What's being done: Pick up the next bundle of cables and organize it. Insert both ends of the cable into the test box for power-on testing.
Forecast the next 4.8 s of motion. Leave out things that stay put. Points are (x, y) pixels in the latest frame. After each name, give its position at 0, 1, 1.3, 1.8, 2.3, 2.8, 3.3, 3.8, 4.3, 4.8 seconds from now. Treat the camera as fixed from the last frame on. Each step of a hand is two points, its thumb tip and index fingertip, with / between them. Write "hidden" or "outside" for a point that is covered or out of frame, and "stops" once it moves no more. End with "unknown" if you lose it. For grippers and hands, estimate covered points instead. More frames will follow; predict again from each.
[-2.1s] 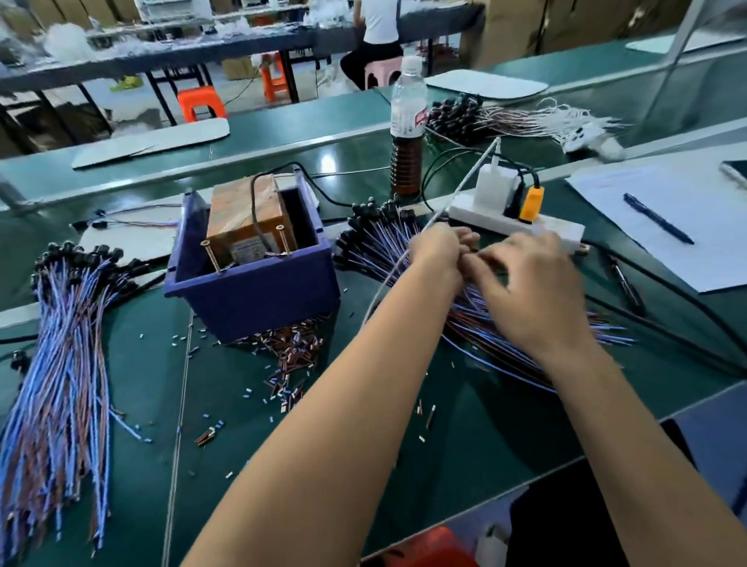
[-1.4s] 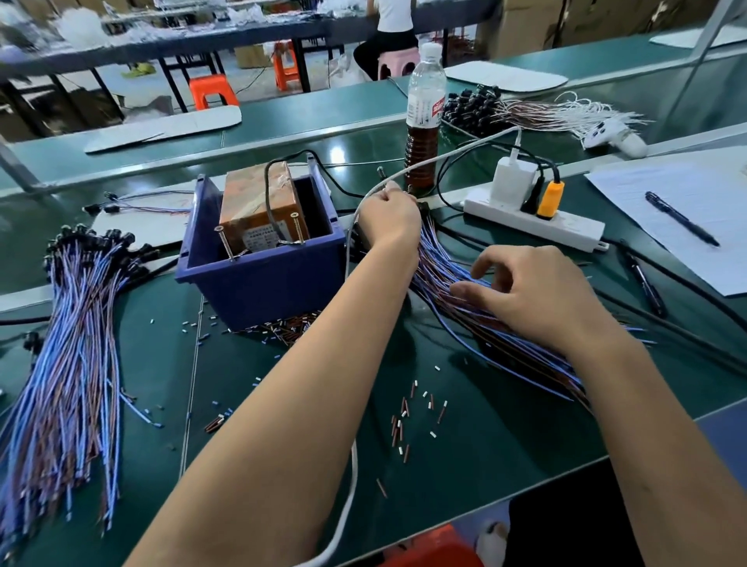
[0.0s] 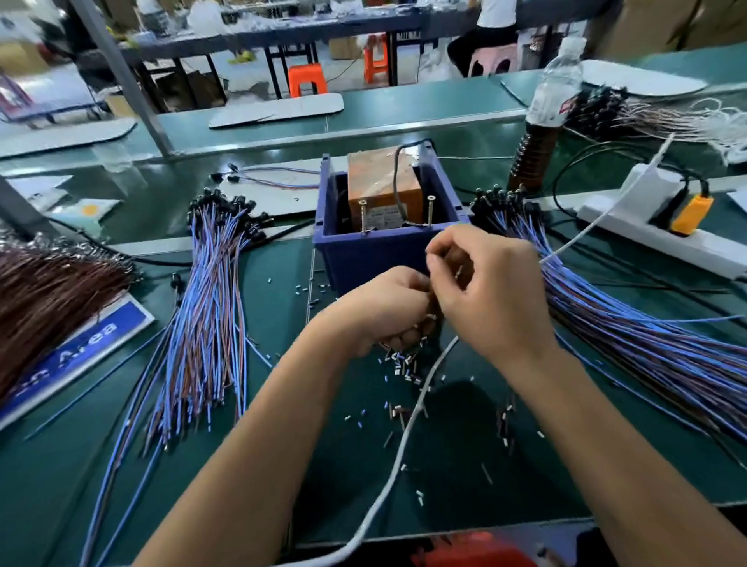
blue and brown cable with small bulb: hidden hidden hidden hidden hidden (256, 226) (374, 321) (375, 354) (368, 351) (360, 349)
left hand: (421, 309)/(436, 318) (210, 224)/(198, 230) (204, 209)/(202, 215) (252, 240)/(232, 238) (217, 207)/(216, 223) (172, 147)/(174, 140) (383, 236)/(380, 262) (418, 289)/(406, 303) (405, 277)/(411, 297) (420, 294)/(426, 316)
right hand: (437, 254)/(433, 257) (255, 289)/(268, 286) (241, 274)/(247, 283) (248, 299)/(252, 302) (246, 295)/(252, 299) (287, 250)/(271, 286) (423, 297)/(425, 305) (442, 279)/(445, 282) (457, 257)/(454, 275) (446, 254)/(438, 278)

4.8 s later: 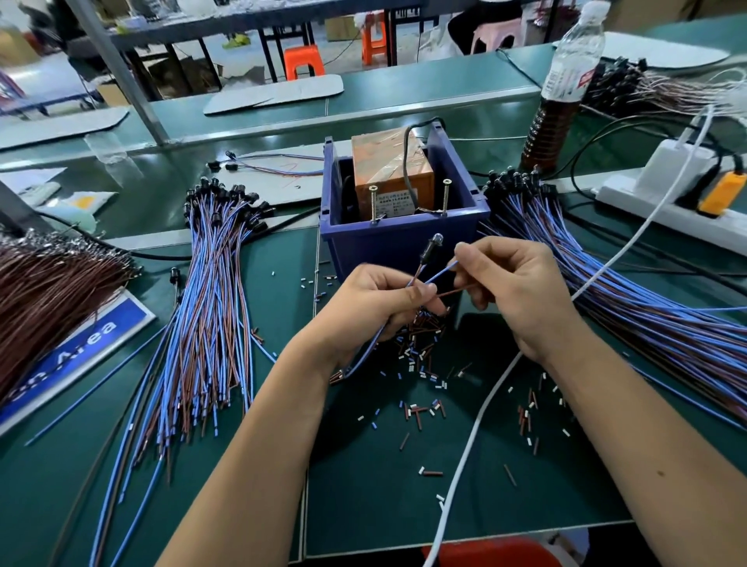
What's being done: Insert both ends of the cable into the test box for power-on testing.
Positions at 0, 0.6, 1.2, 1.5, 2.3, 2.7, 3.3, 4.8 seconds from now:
blue and brown cable with small bulb: (371, 345) (400, 335) (398, 330) (399, 330) (394, 335) (392, 336) (540, 292) (574, 254)
left hand: (433, 285)/(440, 309) (426, 252)/(440, 271) (344, 224)/(349, 224) (351, 224)/(361, 217) (354, 239)/(365, 244) (356, 237)/(368, 236) (524, 234)/(536, 243) (542, 194)/(531, 223)
right hand: (462, 242)/(452, 268) (445, 249)/(435, 250) (470, 231)/(463, 215) (470, 230)/(462, 210) (468, 233)/(459, 214) (467, 237)/(457, 218) (582, 227)/(570, 214) (598, 282)/(619, 286)

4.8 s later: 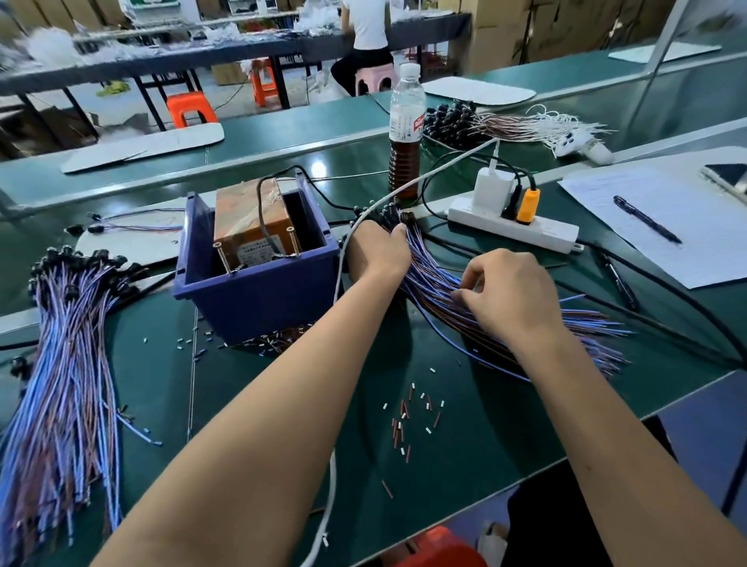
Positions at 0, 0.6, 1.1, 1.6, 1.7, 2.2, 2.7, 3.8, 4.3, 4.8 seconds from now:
blue and brown cable with small bulb: hidden hidden hidden hidden hidden (103, 273) (343, 271) (307, 290) (306, 296) (298, 290)
left hand: (398, 223)/(391, 249) (338, 335)/(335, 357) (85, 324)/(36, 317) (37, 304)/(42, 320) (10, 290)/(27, 307) outside (326, 275)/(315, 288) (286, 278)/(278, 303) (314, 290)/(308, 307) (301, 292)/(309, 309)
right hand: (450, 292)/(465, 292) (291, 243)/(303, 253) (96, 363)/(122, 378) (115, 359)/(136, 383) (100, 365)/(121, 384) (175, 298)/(169, 331) (325, 303)/(329, 329) (338, 273)/(333, 282) (338, 274)/(333, 286) (312, 292)/(311, 290)

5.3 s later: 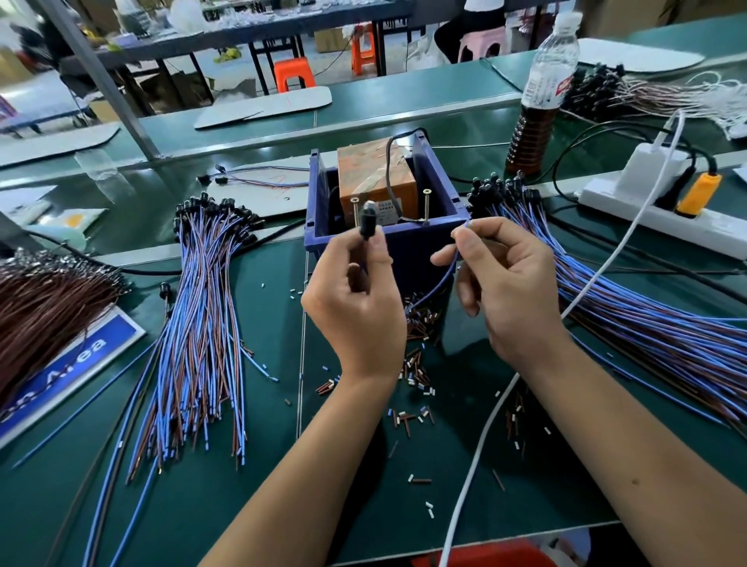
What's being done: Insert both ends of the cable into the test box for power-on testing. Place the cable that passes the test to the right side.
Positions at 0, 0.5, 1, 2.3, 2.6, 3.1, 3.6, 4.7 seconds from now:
blue and brown cable with small bulb: (426, 297) (409, 320) (409, 320) (593, 279) (565, 251) (556, 266) hidden hidden
left hand: (370, 231)/(377, 244) (337, 240)/(347, 236) (337, 245)/(350, 240) (559, 222)/(582, 201) (523, 191)/(545, 180) (523, 196)/(518, 209) (536, 249)/(546, 253) (208, 249)/(185, 251)
right hand: (466, 232)/(460, 244) (446, 218)/(438, 207) (447, 217)/(438, 207) (722, 222)/(724, 179) (587, 254)/(585, 243) (581, 276)/(600, 282) (558, 231)/(562, 240) (252, 309)/(258, 316)

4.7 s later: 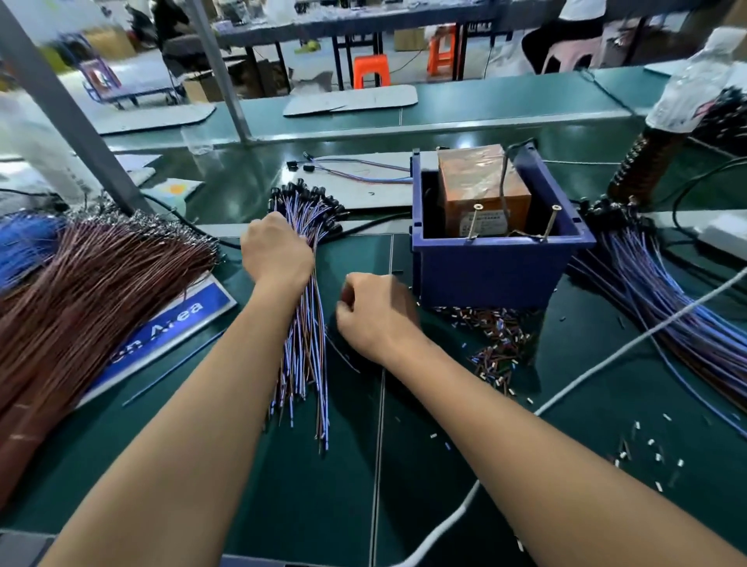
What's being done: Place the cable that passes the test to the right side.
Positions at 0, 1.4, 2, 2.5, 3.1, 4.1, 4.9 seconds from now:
blue and brown cable with small bulb: hidden (465, 187) (459, 194) (420, 253) (527, 315) (477, 310) (476, 307)
left hand: (301, 233)/(280, 232) (463, 213)/(443, 195) (380, 70)/(417, 91) (312, 179)/(325, 181) (542, 312)/(555, 266) (509, 282)/(502, 297) (504, 287)/(500, 304)
right hand: (341, 298)/(345, 305) (557, 110)/(513, 140) (470, 224)/(468, 254) (496, 285)/(489, 307) (529, 294)/(523, 302) (546, 276)/(543, 297) (545, 274)/(542, 291)

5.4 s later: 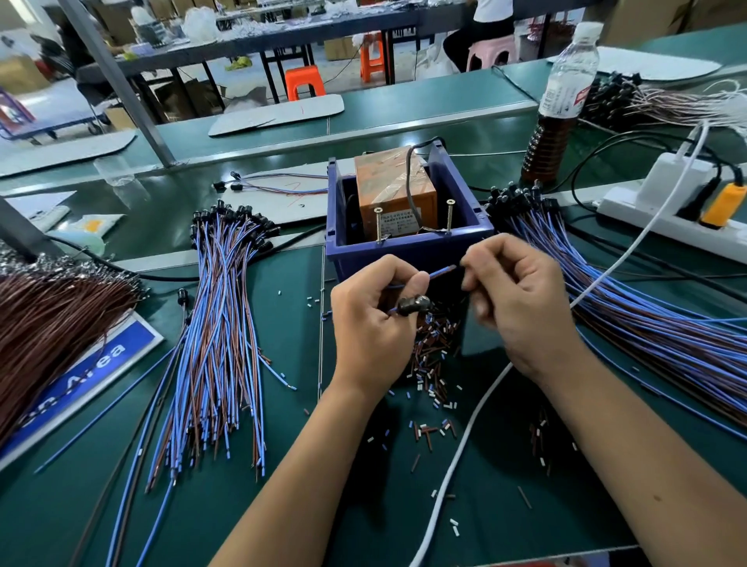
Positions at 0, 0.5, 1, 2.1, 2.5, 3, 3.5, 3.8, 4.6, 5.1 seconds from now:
blue and brown cable with small bulb: (393, 310) (396, 308) (395, 341) stops
left hand: (415, 272)/(414, 295) (416, 268)/(422, 285) (345, 254)/(353, 248) (357, 256)/(367, 248) (360, 257)/(369, 249) (366, 253)/(369, 243) stops
right hand: (474, 248)/(470, 266) (437, 271)/(426, 266) (496, 234)/(489, 236) (476, 231)/(467, 218) (478, 232)/(466, 222) (473, 225)/(464, 221) stops

